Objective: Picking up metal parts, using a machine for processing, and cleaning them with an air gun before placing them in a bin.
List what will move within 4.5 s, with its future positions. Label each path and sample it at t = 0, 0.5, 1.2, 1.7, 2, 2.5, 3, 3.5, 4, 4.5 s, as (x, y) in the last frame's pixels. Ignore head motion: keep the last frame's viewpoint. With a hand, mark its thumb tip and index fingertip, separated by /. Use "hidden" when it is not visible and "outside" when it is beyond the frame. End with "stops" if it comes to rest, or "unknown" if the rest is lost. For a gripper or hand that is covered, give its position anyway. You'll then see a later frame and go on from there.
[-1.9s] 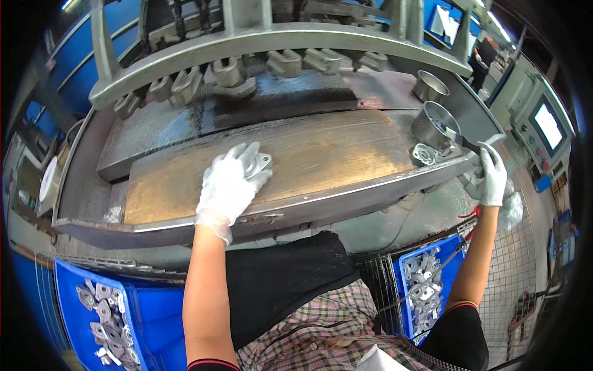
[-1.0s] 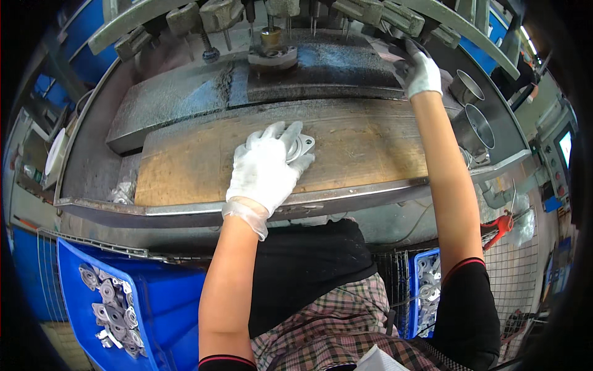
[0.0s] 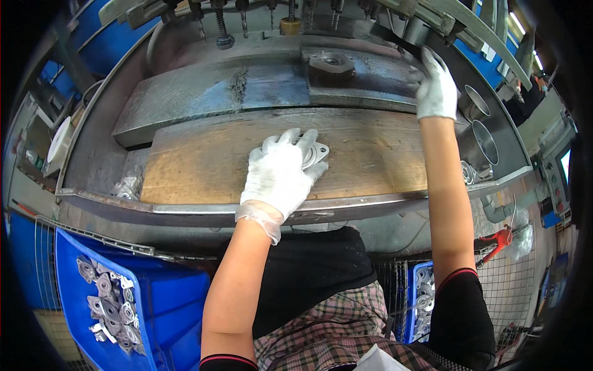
dark-handled brush: (391, 36) (361, 45) (321, 67) (283, 69) (237, 76) (329, 69) (487, 152) (489, 158) stops
silver flanged metal part: (313, 154) (314, 154) (319, 153) (322, 152) (315, 164) (312, 153) (305, 151) (310, 150) (316, 152) (325, 245)
left hand: (320, 167)/(309, 135) (322, 166)/(310, 134) (324, 163)/(312, 137) (325, 161)/(312, 139) (317, 163)/(306, 144) (320, 166)/(307, 136) (315, 166)/(302, 133) (316, 160)/(309, 125) (320, 171)/(315, 135) (296, 228)/(329, 217)
right hand: (425, 50)/(419, 45) (402, 56)/(396, 52) (336, 60)/(333, 59) (307, 70)/(309, 72) (248, 77)/(260, 74) (336, 80)/(333, 75) (490, 162)/(492, 151) (508, 205)/(512, 192) (516, 227)/(518, 220) (488, 243)/(492, 236)

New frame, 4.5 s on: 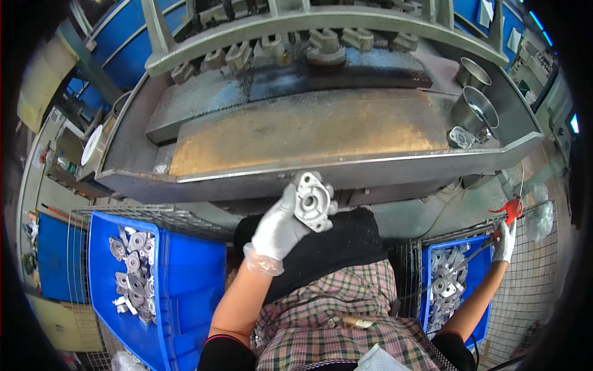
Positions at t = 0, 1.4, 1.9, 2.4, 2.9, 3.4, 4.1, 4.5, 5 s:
red air gun: (512, 210) (327, 235) (328, 234) (328, 234) (331, 233) (318, 219) stops
silver flanged metal part: (312, 201) (297, 224) stops
left hand: (283, 184)/(316, 178) (299, 229)/(301, 221) (305, 235)/(303, 227) (304, 235)/(302, 227) (306, 235)/(303, 227) (306, 238)/(304, 228) (307, 237)/(305, 226) (296, 223)/(301, 213) (306, 237)/(304, 228)
right hand: (505, 221)/(509, 214) (333, 245)/(343, 239) (334, 243)/(345, 238) (333, 244)/(344, 239) (336, 243)/(346, 237) (322, 230)/(331, 226) stops

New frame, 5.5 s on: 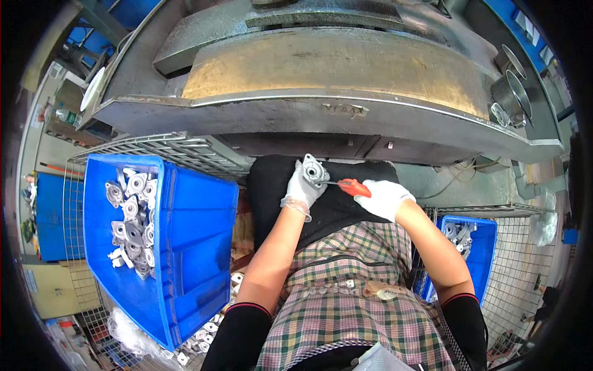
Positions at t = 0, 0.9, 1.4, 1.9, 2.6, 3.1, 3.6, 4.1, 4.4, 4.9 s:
red air gun: (351, 187) (355, 190) (531, 172) (535, 206) (529, 204) (539, 197) (401, 202) (364, 203) (362, 204) (368, 203)
silver flanged metal part: (313, 171) (312, 171) (337, 108) (346, 62) (321, 52) (337, 170) (337, 182) (334, 184) stops
left hand: (306, 170)/(311, 162) (296, 160)/(313, 159) (335, 106)/(340, 88) (348, 74)/(343, 45) (330, 58)/(315, 39) (316, 140)/(350, 151) (322, 169)/(339, 170) (321, 171)/(336, 172) stops
right hand: (357, 199)/(367, 194) (360, 202)/(370, 198) (516, 176)/(518, 168) (527, 202)/(531, 201) (525, 204)/(529, 205) (531, 201)/(529, 197) (402, 216)/(407, 207) (372, 214)/(380, 206) (370, 213)/(380, 206) (375, 212)/(384, 207)

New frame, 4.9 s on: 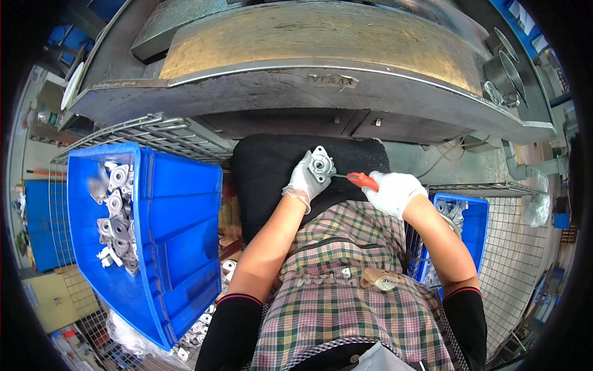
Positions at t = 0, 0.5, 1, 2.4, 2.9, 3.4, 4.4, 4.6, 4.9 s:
red air gun: (359, 180) (350, 170) (345, 156) (541, 180) (527, 181) stops
silver flanged metal part: (321, 164) (320, 166) (319, 165) (350, 156) (398, 172) (461, 225) hidden hidden hidden
left hand: (308, 151)/(323, 151) (309, 152)/(324, 152) (308, 153)/(321, 152) (328, 134)/(361, 144) (387, 143)/(405, 159) (400, 169)/(392, 151) (166, 241)/(161, 229) (188, 249)/(182, 235) (165, 227)/(164, 216)
right hand: (367, 190)/(376, 184) (357, 181)/(366, 176) (352, 165)/(361, 162) (532, 175)/(533, 176) (455, 187)/(460, 167) (459, 228)/(458, 229) outside outside outside

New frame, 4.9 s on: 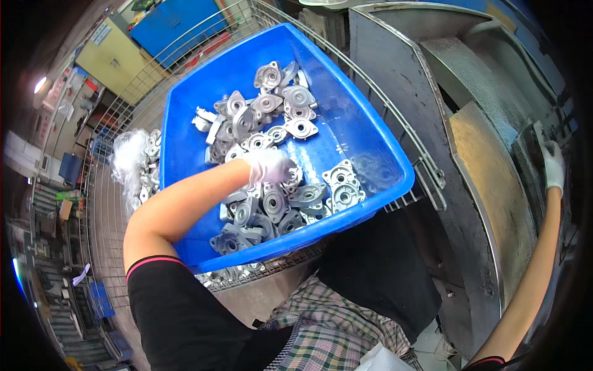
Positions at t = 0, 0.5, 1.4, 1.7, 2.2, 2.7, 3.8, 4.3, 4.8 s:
silver flanged metal part: (540, 135) (529, 239) (518, 287) stops
silver flanged metal part: hidden (277, 138) (495, 128) (481, 164) (490, 169) (498, 178) (489, 166) (532, 139) (531, 132)
left hand: (286, 179)/(292, 169) (273, 164)/(278, 157) (496, 132)/(499, 124) (477, 181)/(489, 153) (510, 154)/(491, 157) (503, 198)/(496, 188) (485, 181)/(485, 168) (527, 129)/(526, 129) (527, 121)/(526, 119)
right hand: (546, 145)/(547, 142) (531, 261)/(534, 252) (505, 297)/(509, 296) stops

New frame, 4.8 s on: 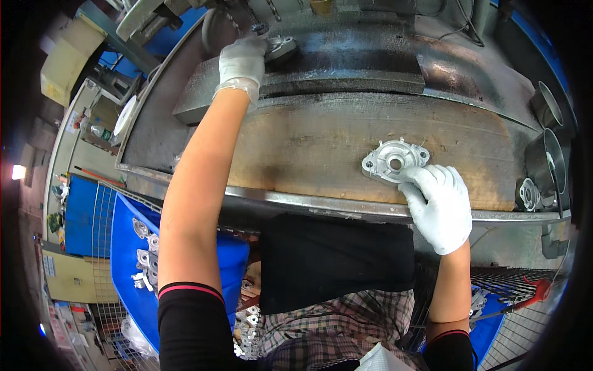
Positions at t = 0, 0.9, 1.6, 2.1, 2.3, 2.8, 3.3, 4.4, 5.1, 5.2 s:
red air gun: (542, 288) (542, 288) (542, 288) (541, 276) (547, 277) (369, 256) (361, 252) (346, 233) stops
silver flanged metal part: (396, 162) (400, 159) (338, 257) (315, 232) (317, 231) (318, 228) stops
left hand: (253, 52)/(257, 49) (339, 232)/(349, 207) (323, 234)/(349, 238) (307, 213)/(312, 221) (309, 217)/(309, 224) (306, 214)/(314, 219) (306, 214)/(315, 215) (300, 215)/(316, 207) stops
right hand: (405, 188)/(409, 176) (412, 180)/(417, 170) (517, 275)/(529, 266) (533, 284)/(539, 279) (538, 294)/(541, 272) (368, 267)/(376, 266) (360, 263)/(368, 265) (345, 246)/(354, 244) (348, 241)/(357, 240) (348, 240)/(356, 240)

